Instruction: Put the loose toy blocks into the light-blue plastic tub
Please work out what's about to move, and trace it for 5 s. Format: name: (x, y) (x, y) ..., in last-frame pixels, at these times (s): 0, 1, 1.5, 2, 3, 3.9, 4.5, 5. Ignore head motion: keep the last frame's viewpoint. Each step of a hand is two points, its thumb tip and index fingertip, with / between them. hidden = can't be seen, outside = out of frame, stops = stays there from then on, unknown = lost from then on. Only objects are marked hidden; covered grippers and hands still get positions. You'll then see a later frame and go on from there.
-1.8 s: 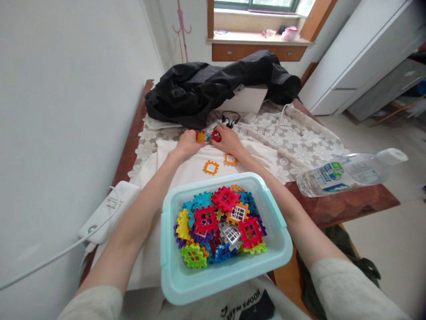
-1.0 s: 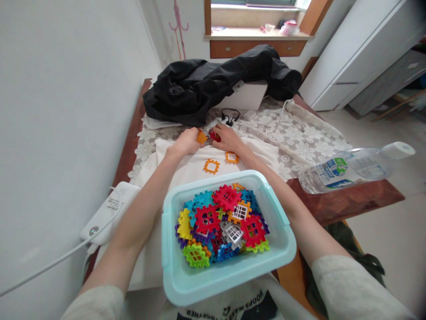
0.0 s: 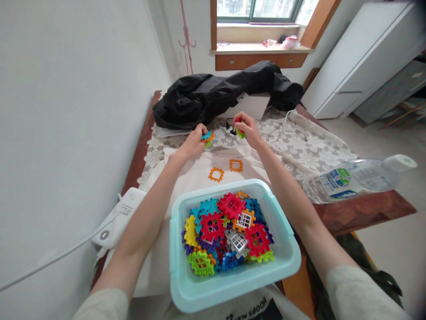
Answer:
bunch of orange and teal blocks: (208, 139) (216, 171) (218, 174) (218, 175) (215, 175) (214, 175) (221, 228) (197, 277)
bunch of red and green blocks: (239, 128) (236, 164) (236, 165) (237, 164) (233, 171) (235, 172) (258, 208) (250, 233)
orange block with white window: (236, 165) hidden hidden (238, 168) hidden hidden hidden (226, 217)
left hand: (202, 144)/(207, 135) (218, 178)/(226, 164) (217, 177)/(227, 169) (222, 181)/(227, 169) (217, 177)/(216, 176) (220, 176)/(213, 180) (235, 231)/(217, 233) (237, 250)/(229, 223)
right hand: (234, 126)/(235, 126) (230, 167)/(229, 165) (228, 168)/(228, 165) (230, 167)/(232, 166) (230, 172)/(235, 175) (231, 173)/(238, 175) (245, 232)/(256, 222) (244, 234)/(236, 221)

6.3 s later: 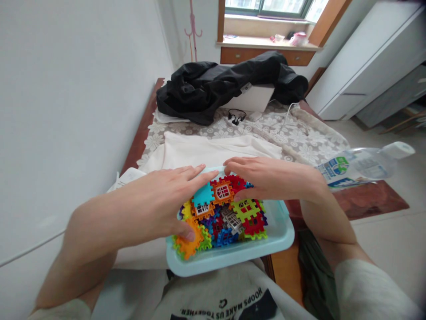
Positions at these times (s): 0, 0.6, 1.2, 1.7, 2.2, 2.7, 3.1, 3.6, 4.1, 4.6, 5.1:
light-blue plastic tub: (229, 219) (229, 219) (229, 219) (229, 218) (217, 166) (212, 159) (214, 152) (219, 147) (221, 143) stops
bunch of orange and teal blocks: (191, 237) (191, 237) (191, 237) (191, 237) (198, 186) (191, 186) (193, 181) hidden hidden hidden hidden
orange block with white window: (202, 208) (202, 208) (202, 208) (202, 208) (197, 168) hidden hidden hidden hidden hidden hidden
left hand: (193, 228)/(218, 173) (191, 221)/(222, 172) (208, 190)/(215, 169) (208, 177)/(202, 182) (203, 138)/(199, 144) (203, 130)/(201, 129) (202, 127)/(201, 125) (207, 132)/(207, 126) (209, 136)/(209, 131) (207, 125)/(206, 135) (203, 122)/(206, 133)
right hand: (233, 200)/(228, 181) (233, 199)/(226, 181) (231, 175)/(221, 162) (227, 179)/(230, 175) (207, 185)/(190, 161) (203, 181)/(185, 171) (206, 172)/(186, 165) (211, 162)/(190, 162) stops

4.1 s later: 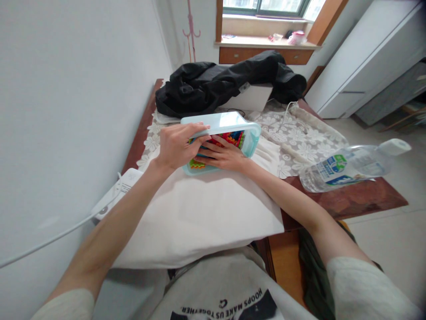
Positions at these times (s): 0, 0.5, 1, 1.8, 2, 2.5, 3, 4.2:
left hand: (208, 136)/(208, 131) (206, 125)/(204, 135) (201, 122)/(205, 133) (206, 126)/(203, 133) stops

